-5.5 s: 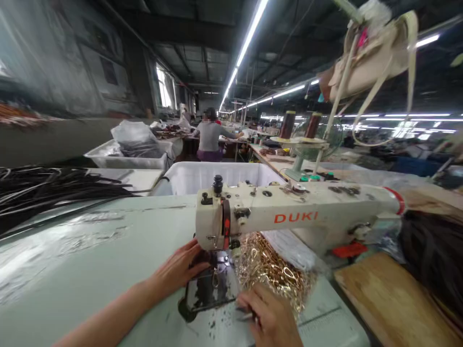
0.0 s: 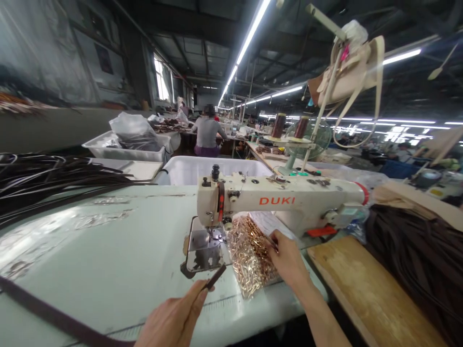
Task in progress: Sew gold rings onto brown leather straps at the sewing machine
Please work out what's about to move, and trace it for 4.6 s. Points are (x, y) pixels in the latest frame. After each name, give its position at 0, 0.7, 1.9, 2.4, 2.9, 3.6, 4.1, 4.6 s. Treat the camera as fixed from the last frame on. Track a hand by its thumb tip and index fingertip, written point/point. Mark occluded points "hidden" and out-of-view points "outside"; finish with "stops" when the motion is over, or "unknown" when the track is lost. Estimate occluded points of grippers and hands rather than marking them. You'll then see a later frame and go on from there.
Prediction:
long brown leather strap: (14, 291) outside hidden outside outside stops
gold ring clasp: hidden (252, 259) (262, 233) (245, 264) (233, 269) (231, 272) (220, 286) (215, 293)
small thread snips: (272, 243) (273, 254) (282, 238) (266, 256) (261, 271) (258, 286) (253, 284) (252, 288)
left hand: (200, 294)/(208, 286) (223, 277)/(223, 263) unknown
right hand: (267, 242)/(270, 247) (253, 255)/(254, 266) (265, 233)/(261, 237) (245, 253)/(242, 262) (238, 262)/(235, 267) (234, 277)/(232, 275) (230, 283)/(226, 294) (229, 287)/(228, 295)

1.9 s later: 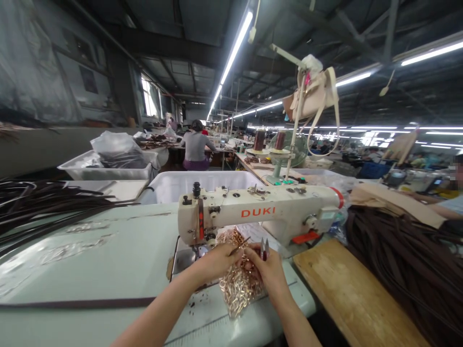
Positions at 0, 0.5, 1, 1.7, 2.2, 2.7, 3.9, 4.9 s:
long brown leather strap: hidden outside outside outside outside outside outside (104, 255)
gold ring clasp: (245, 247) (227, 283) (214, 289) (212, 293) (201, 310) (194, 319) (197, 270) (195, 272)
small thread snips: (265, 250) (248, 271) (242, 288) (238, 304) (234, 303) (231, 307) hidden hidden
right hand: (248, 247)/(246, 252) (227, 270)/(226, 280) (219, 281)/(217, 287) (214, 298)/(212, 296) (210, 305)/(207, 318) (208, 309)/(207, 319) (200, 273)/(198, 274) (201, 268)/(197, 270)

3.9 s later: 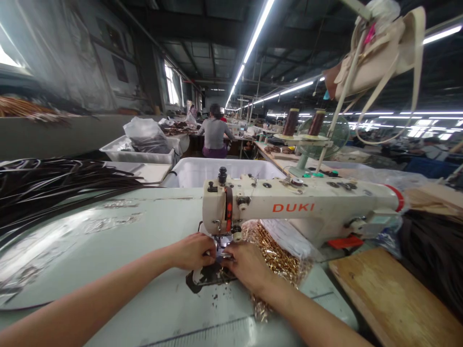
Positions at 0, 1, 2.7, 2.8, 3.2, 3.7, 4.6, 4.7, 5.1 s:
long brown leather strap: (14, 307) (132, 234) (122, 231) (121, 230) (134, 227) (119, 231) (45, 236) (40, 238) (70, 278)
gold ring clasp: (221, 260) (218, 262) (217, 261) (216, 261) (217, 258) (216, 256) (222, 246) (223, 245) (226, 241)
left hand: (210, 260)/(213, 262) (210, 257)/(219, 256) (213, 250)/(220, 253) (213, 251)/(219, 253) (209, 248)/(219, 250) (213, 246)/(219, 249) (215, 243)/(217, 248) (213, 244)/(217, 246) (208, 249)/(214, 247)
right hand: (223, 265)/(221, 265) (224, 258)/(220, 260) (232, 257)/(226, 260) (234, 258)/(227, 261) (232, 249)/(230, 253) (232, 248)/(225, 249) (215, 261)/(214, 262) (222, 258)/(217, 258) (233, 242)/(235, 242)

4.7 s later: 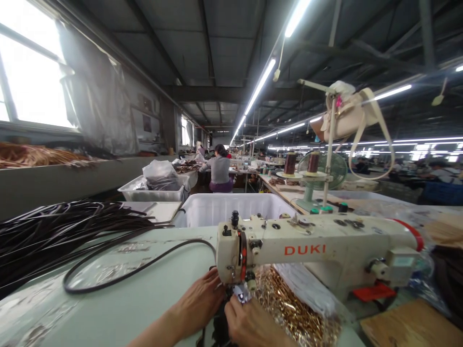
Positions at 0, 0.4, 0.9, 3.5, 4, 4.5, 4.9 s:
long brown leather strap: (72, 289) (81, 341) (111, 315) hidden hidden outside outside
small thread snips: hidden hidden hidden outside outside (257, 323) (248, 331)
left hand: (226, 295)/(230, 298) (220, 303)/(226, 300) (224, 299)/(230, 297) unknown
right hand: (235, 315)/(231, 314) (247, 293)/(249, 293) (243, 299)/(245, 299) outside outside (257, 321)/(250, 322) (247, 325)/(237, 318)

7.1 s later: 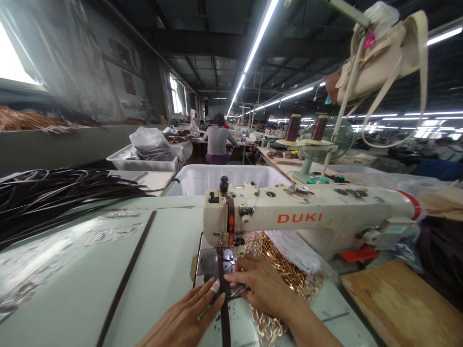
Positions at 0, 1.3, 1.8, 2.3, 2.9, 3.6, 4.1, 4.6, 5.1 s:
long brown leather strap: (224, 313) (226, 316) (227, 321) (225, 309) (224, 308) (223, 304) (224, 298) (223, 293) (222, 287)
small thread snips: (238, 291) (253, 259) (256, 284) outside outside stops
left hand: (209, 324)/(226, 295) outside/(228, 301) outside/(223, 301) outside/(221, 303) outside/(220, 301) outside/(221, 300) outside/(221, 301) outside/(221, 300) outside/(219, 301)
right hand: (236, 286)/(225, 282) (254, 265)/(248, 264) (254, 282)/(246, 285) (230, 330)/(229, 324) (232, 329)/(226, 318) (233, 328)/(228, 322) stops

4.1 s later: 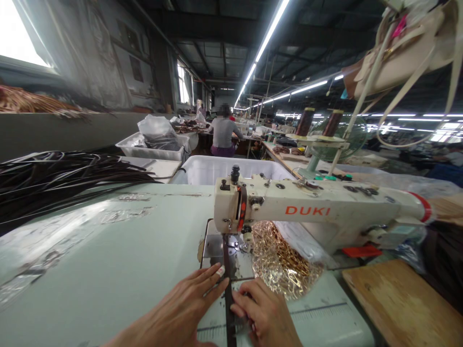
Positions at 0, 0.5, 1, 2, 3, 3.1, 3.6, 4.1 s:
long brown leather strap: (229, 280) (228, 275) (227, 270) (225, 247) (213, 220) (210, 199) (201, 205) (186, 208)
left hand: outside/(226, 281) outside/(227, 281) outside/(224, 282) (225, 254)/(228, 253) (223, 241)/(222, 243) (221, 243)/(223, 246) (211, 254)/(225, 245) (197, 256)/(221, 251)
right hand: (238, 304)/(233, 301) (237, 306)/(233, 302) (239, 303)/(233, 302) (238, 304)/(232, 300) (238, 299)/(232, 298) (238, 300)/(232, 298) (243, 303)/(233, 302) (250, 307)/(237, 309)

